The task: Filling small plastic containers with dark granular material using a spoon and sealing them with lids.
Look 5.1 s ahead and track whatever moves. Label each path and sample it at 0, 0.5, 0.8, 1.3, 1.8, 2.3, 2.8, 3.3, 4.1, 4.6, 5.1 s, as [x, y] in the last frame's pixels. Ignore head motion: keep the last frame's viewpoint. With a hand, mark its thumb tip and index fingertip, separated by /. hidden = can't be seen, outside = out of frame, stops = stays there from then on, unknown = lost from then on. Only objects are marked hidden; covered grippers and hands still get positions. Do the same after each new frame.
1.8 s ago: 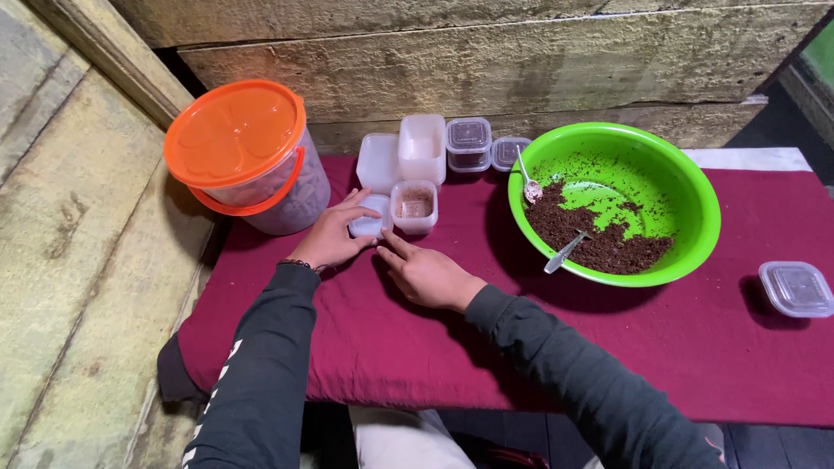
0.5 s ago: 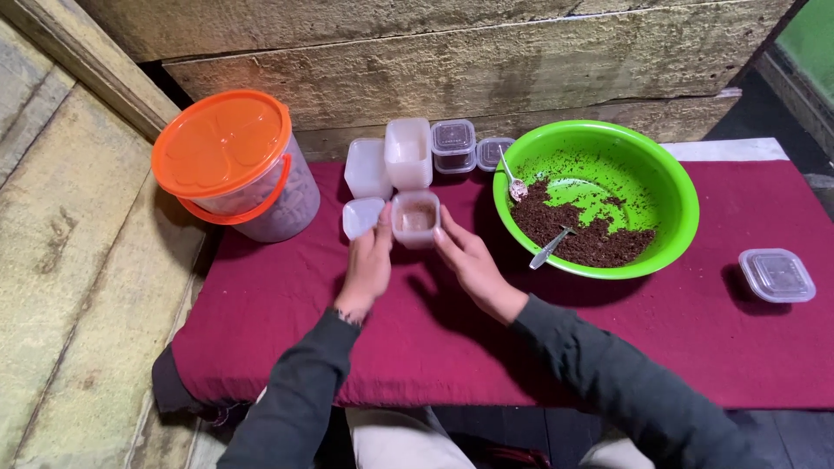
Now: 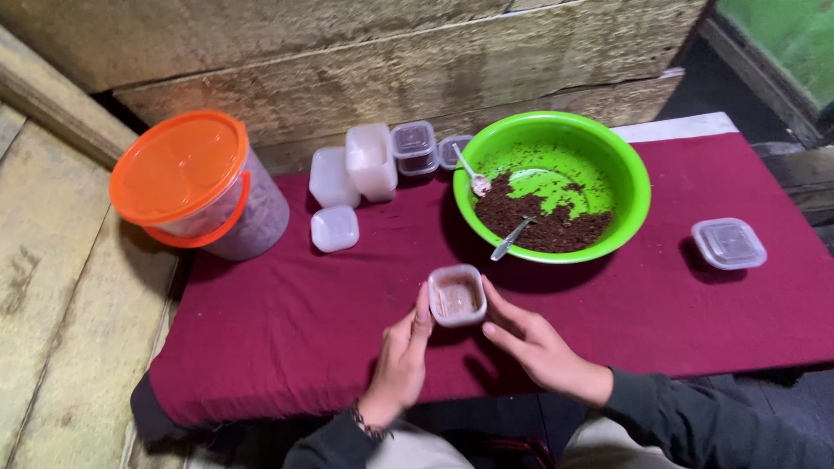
stack of small square plastic containers: [456, 297] [499, 328] [503, 326] [498, 316] [500, 317] [490, 316] [465, 295] [374, 220] [366, 210] stops
small clear square plastic container: [456, 293] [499, 325] [503, 324] [497, 314] [500, 313] [521, 298] [538, 299] [506, 313] [501, 315] stops
left hand: [425, 312]/[430, 279] [488, 363]/[467, 311] [495, 360]/[468, 288] [488, 351]/[481, 283] [492, 352]/[482, 286] [489, 350]/[477, 286] [464, 331]/[447, 270] [402, 233]/[350, 224] [393, 216]/[344, 220] [397, 217]/[337, 215] [411, 282]/[374, 264]
right hand: [486, 330]/[480, 279] [533, 363]/[525, 308] [520, 364]/[521, 291] [511, 344]/[503, 285] [513, 342]/[513, 279] [538, 332]/[543, 259] [555, 332]/[567, 266] [522, 342]/[522, 283] [518, 343]/[513, 284] stops

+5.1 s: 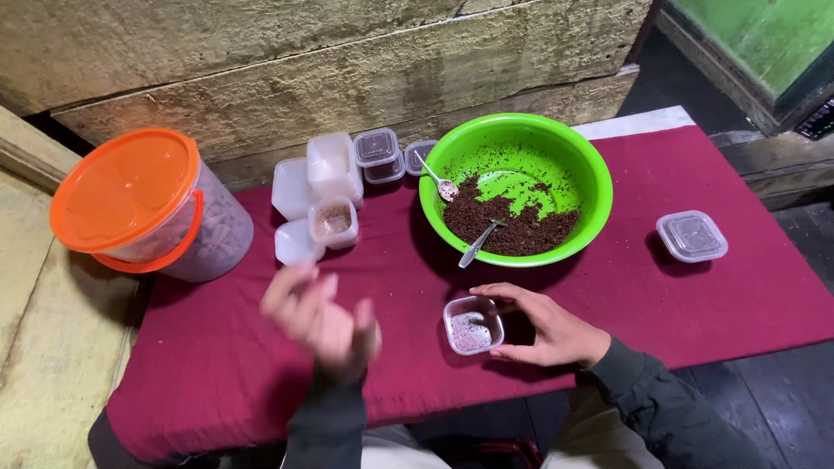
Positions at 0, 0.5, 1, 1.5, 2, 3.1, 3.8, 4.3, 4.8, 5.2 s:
small clear square plastic container: [473, 326] [474, 327] [472, 325] [472, 325] [472, 325] [472, 325] [472, 325] [472, 322] [453, 175] [463, 178]
metal spoon: [481, 240] [481, 240] [481, 240] [481, 240] [485, 233] [548, 179] [545, 200] stops
left hand: [371, 300]/[332, 283] [409, 408]/[336, 349] [443, 301]/[396, 225] [447, 254]/[415, 194] [447, 171]/[418, 133] [428, 170]/[414, 149] [489, 299]/[471, 266] [471, 350]/[466, 284] [474, 201]/[425, 155] [476, 204]/[436, 155]
right hand: [491, 351]/[481, 294] [494, 355]/[482, 298] [501, 344]/[490, 285] [496, 297]/[497, 264] [465, 266]/[461, 248] [565, 165]/[563, 160] [552, 199]/[545, 197] [541, 203]/[541, 205] [546, 203]/[541, 203] [558, 190]/[553, 191]

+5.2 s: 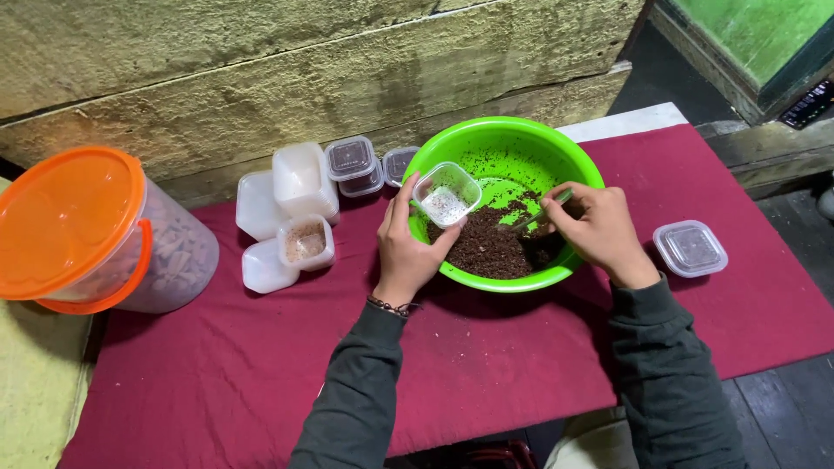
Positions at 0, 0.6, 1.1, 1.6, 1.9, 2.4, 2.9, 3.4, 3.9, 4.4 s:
small clear square plastic container: [446, 195] [445, 201] [449, 206] [453, 211] [460, 214] [464, 216] [464, 219] [464, 219] [460, 224] [466, 226]
metal spoon: [540, 215] [538, 209] [549, 196] [553, 183] [527, 189] [508, 203] [514, 214] [519, 209] [514, 222] [505, 239]
left hand: [461, 224]/[415, 173] [455, 229]/[413, 174] [462, 231]/[417, 179] [464, 232]/[430, 184] [471, 239]/[435, 185] [474, 242]/[437, 189] [473, 252]/[437, 195] [477, 250]/[437, 196] [482, 252]/[431, 210] [486, 252]/[438, 216]
right hand: [549, 205]/[543, 205] [561, 189]/[555, 190] [578, 176]/[573, 177] [583, 165]/[582, 169] [554, 175]/[552, 174] [520, 211]/[517, 206] [537, 213]/[537, 208] [550, 211]/[548, 209] [535, 227]/[537, 219] [518, 239]/[523, 243]

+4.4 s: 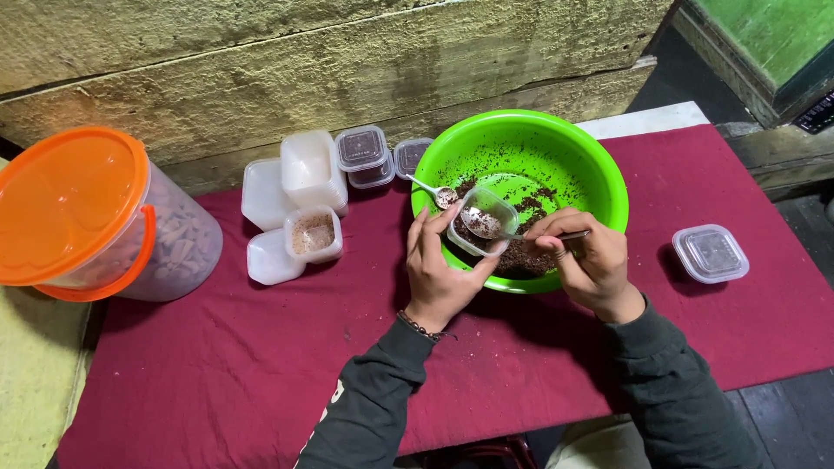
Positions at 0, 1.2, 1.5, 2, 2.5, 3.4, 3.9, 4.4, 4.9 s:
small clear square plastic container: [481, 221] [485, 222] [481, 219] [433, 205] [438, 204] [433, 206] [475, 217] stops
metal spoon: [524, 236] [529, 233] [547, 228] [567, 186] [551, 206] [569, 195] [590, 192] [546, 221] [543, 219]
left hand: [502, 248]/[454, 210] [500, 251]/[458, 206] [493, 250]/[448, 208] [445, 233]/[393, 176] [450, 228]/[410, 182] [421, 223]/[412, 179] [482, 245]/[447, 188] [497, 251]/[452, 193] [499, 251]/[445, 201]
right hand: [538, 236]/[542, 240] [554, 230]/[553, 236] [587, 235]/[581, 234] [591, 182]/[586, 180] [562, 204]/[551, 196] [614, 182]/[596, 180] [649, 180]/[631, 177] [590, 216]/[574, 211] [587, 232]/[574, 227]

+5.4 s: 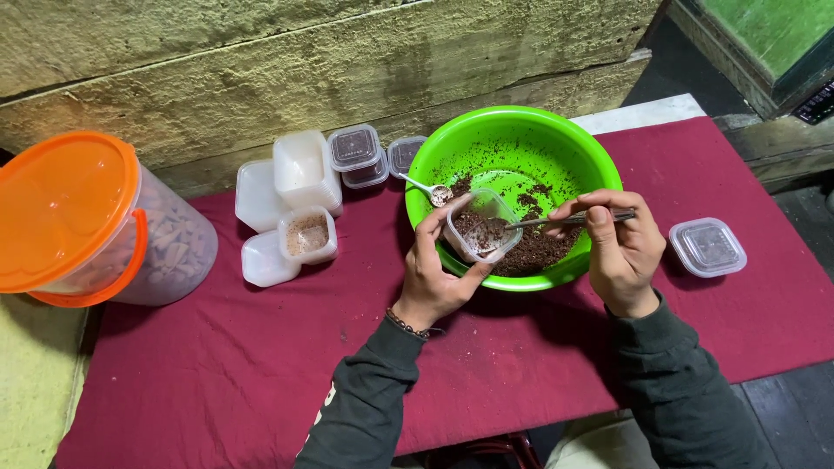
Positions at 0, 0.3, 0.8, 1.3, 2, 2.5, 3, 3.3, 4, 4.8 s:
metal spoon: [546, 221] [541, 222] [547, 219] [539, 221] [539, 222] [539, 219] [534, 221] [528, 228] [525, 238] [536, 233]
right hand: [598, 209]/[584, 203] [584, 209]/[574, 204] [595, 203]/[586, 198] [579, 204]/[570, 203] [579, 204]/[572, 201] [580, 207]/[570, 202] [578, 211]/[567, 206] [564, 221]/[558, 220] [552, 232]/[554, 238] [588, 218]/[574, 223]

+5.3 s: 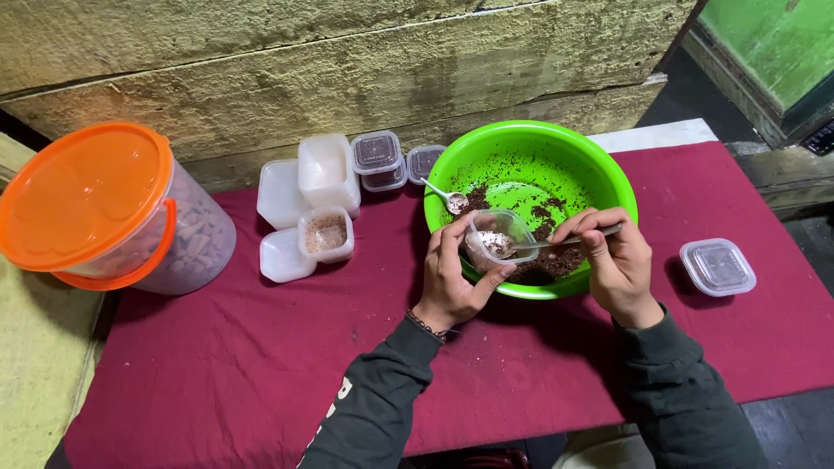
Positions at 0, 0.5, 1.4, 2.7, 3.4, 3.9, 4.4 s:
small clear square plastic container: [500, 241] [500, 244] [498, 247] [497, 255] [497, 259] [497, 259] [501, 244]
metal spoon: [546, 242] [550, 241] [555, 237] [558, 236] stops
left hand: [515, 269]/[473, 213] [514, 272]/[476, 214] [505, 272]/[482, 211] [491, 277]/[493, 220] [487, 278]/[495, 223] [483, 281]/[494, 219] [499, 281]/[472, 215]
right hand: [589, 230]/[578, 234] [598, 227]/[585, 228] [605, 223]/[587, 215] [609, 211]/[594, 211] [615, 210]/[599, 210] [630, 211]/[612, 210] [626, 218]/[610, 211]

